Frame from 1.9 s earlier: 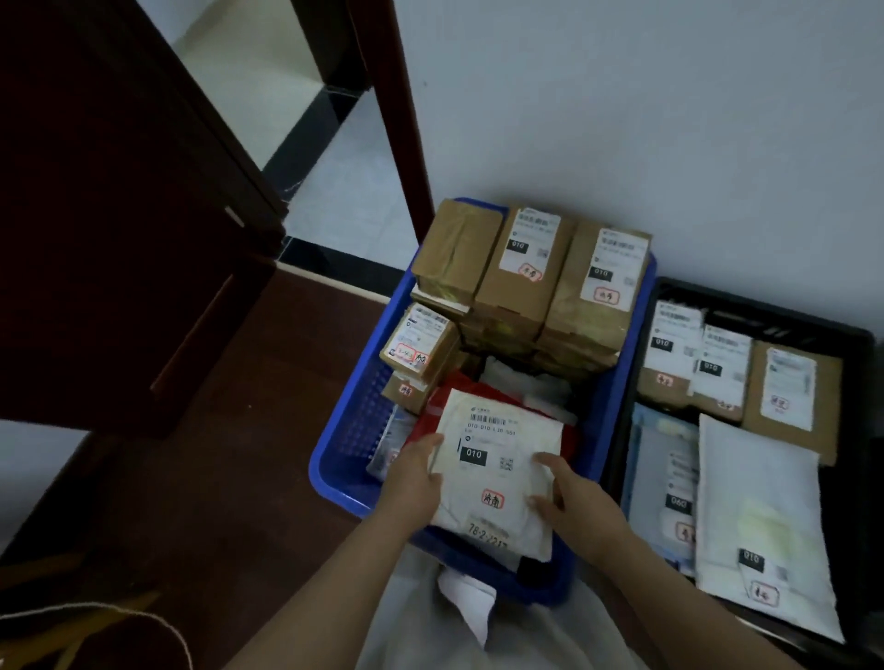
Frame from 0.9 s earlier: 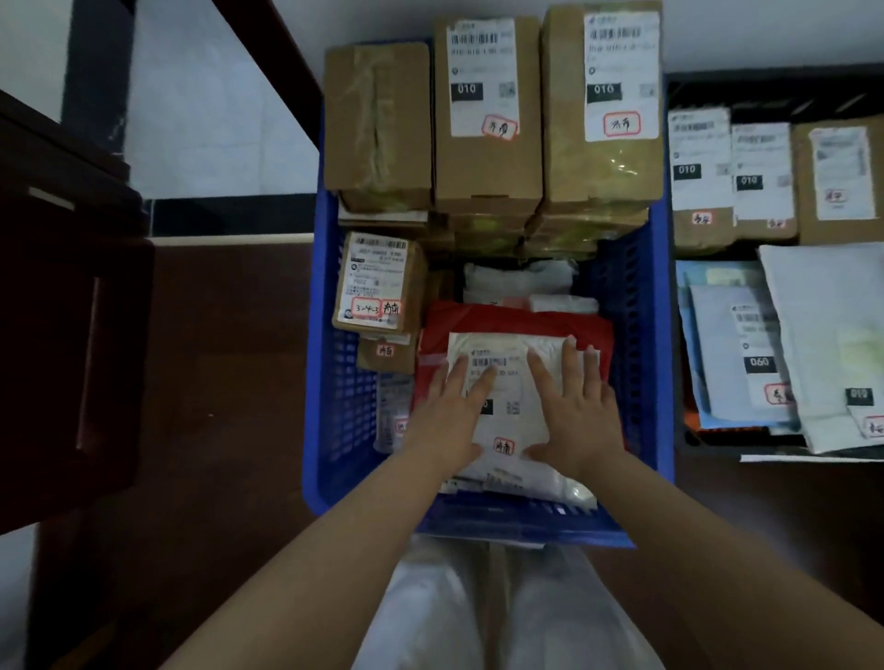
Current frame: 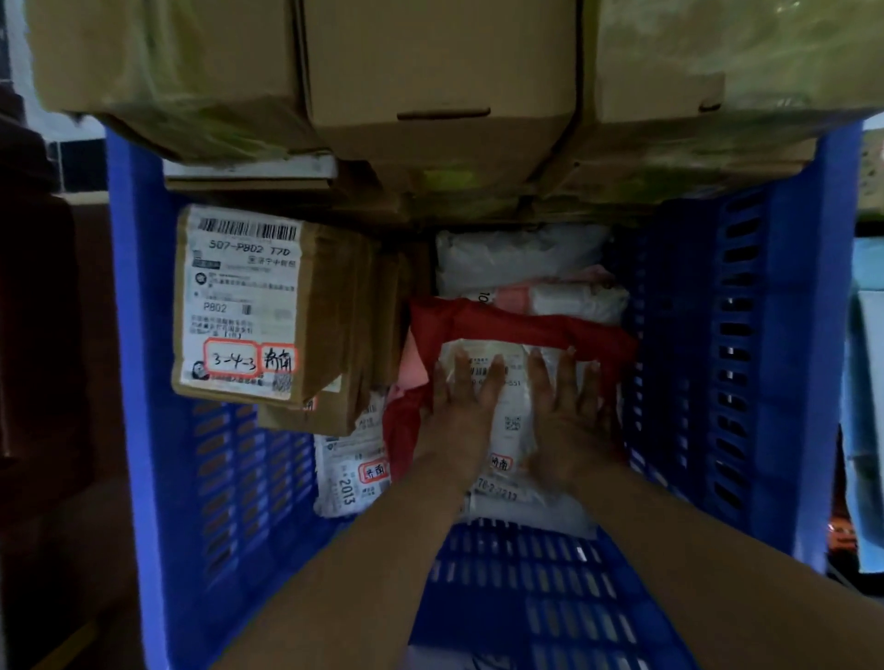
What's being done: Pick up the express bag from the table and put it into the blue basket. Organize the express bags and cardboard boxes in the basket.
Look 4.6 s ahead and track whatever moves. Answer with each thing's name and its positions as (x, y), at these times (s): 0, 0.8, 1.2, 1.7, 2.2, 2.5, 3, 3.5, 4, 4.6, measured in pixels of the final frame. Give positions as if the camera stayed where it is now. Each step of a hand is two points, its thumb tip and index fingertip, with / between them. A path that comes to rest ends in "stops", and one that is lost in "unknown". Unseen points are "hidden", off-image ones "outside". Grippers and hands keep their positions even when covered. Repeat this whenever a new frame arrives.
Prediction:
small white express bag: (503, 426) (497, 417) (500, 428) (503, 402) (486, 432) (487, 437) (489, 449) (481, 460) stops
small cardboard box marked 3-4-3: (249, 304) (249, 304) (249, 304) (249, 304) (249, 304) (249, 304) (249, 304) (256, 292) (260, 253) (233, 263)
left hand: (460, 429)/(495, 351) (467, 417)/(490, 356) (475, 456)/(495, 359) (482, 435)/(496, 311) (456, 486)/(474, 393) (415, 482)/(455, 412) (419, 503)/(452, 424) (333, 443)/(307, 328) (309, 411)/(290, 298) (400, 204)/outside
right hand: (503, 470)/(539, 350) (511, 443)/(541, 352) (508, 486)/(543, 355) (509, 460)/(525, 322) (489, 509)/(526, 356) (505, 512)/(519, 378) (511, 543)/(521, 390) (365, 388)/(367, 380) (357, 342)/(360, 318) (693, 73)/(714, 174)

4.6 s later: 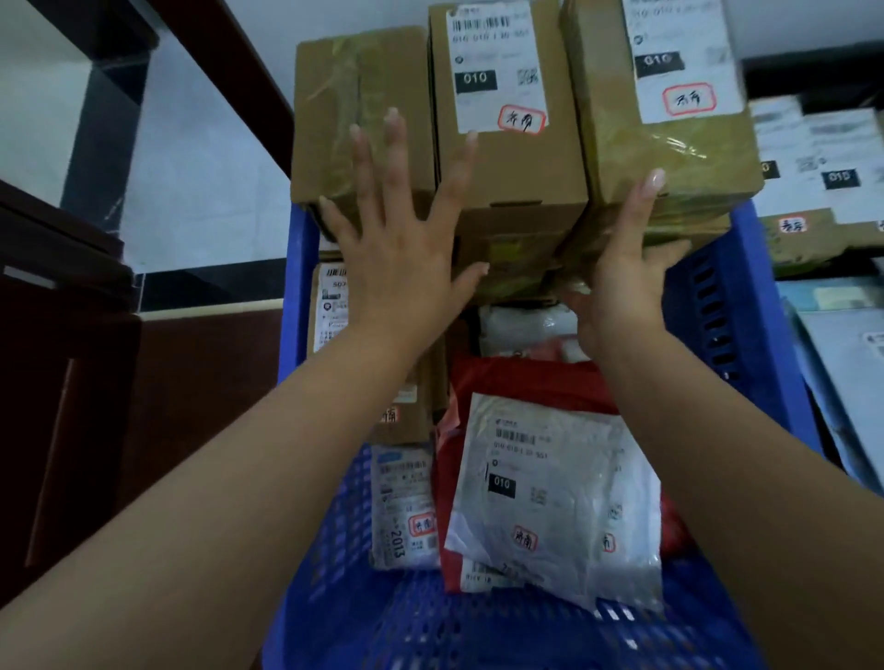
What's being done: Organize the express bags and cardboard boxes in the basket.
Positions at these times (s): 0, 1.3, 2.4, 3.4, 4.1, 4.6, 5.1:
left hand: (485, 261)/(458, 133) outside outside (881, 465)/(852, 349) outside (841, 447)/(857, 325) outside/(881, 324)
right hand: (651, 180)/(678, 243) outside outside (866, 455)/outside outside (872, 439)/outside outside

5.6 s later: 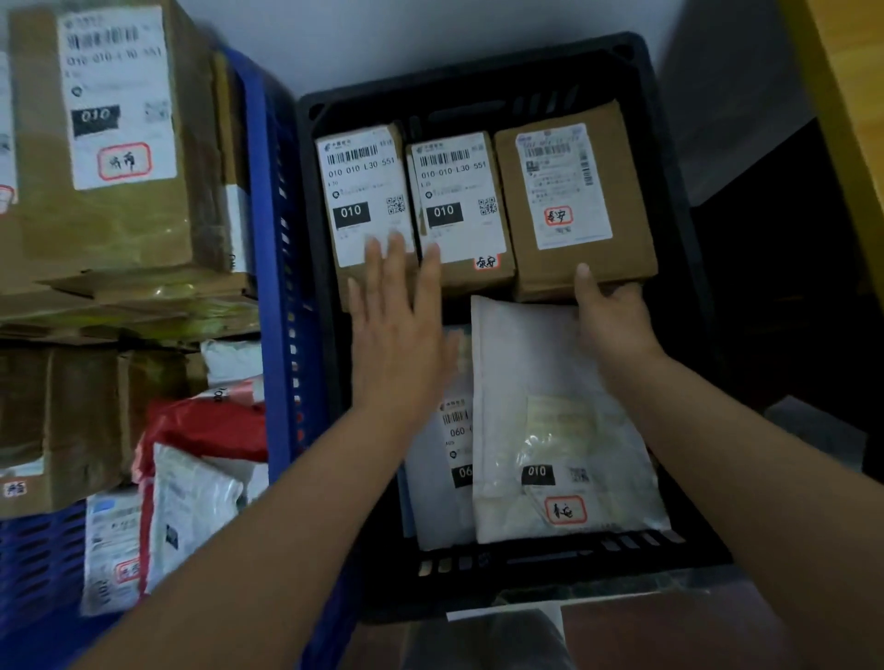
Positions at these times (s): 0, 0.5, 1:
left hand: (453, 329)/(425, 245) (410, 300)/(408, 214) (478, 438)/(441, 336)
right hand: (578, 265)/(598, 274) (560, 270)/(589, 273) (474, 466)/(484, 345)

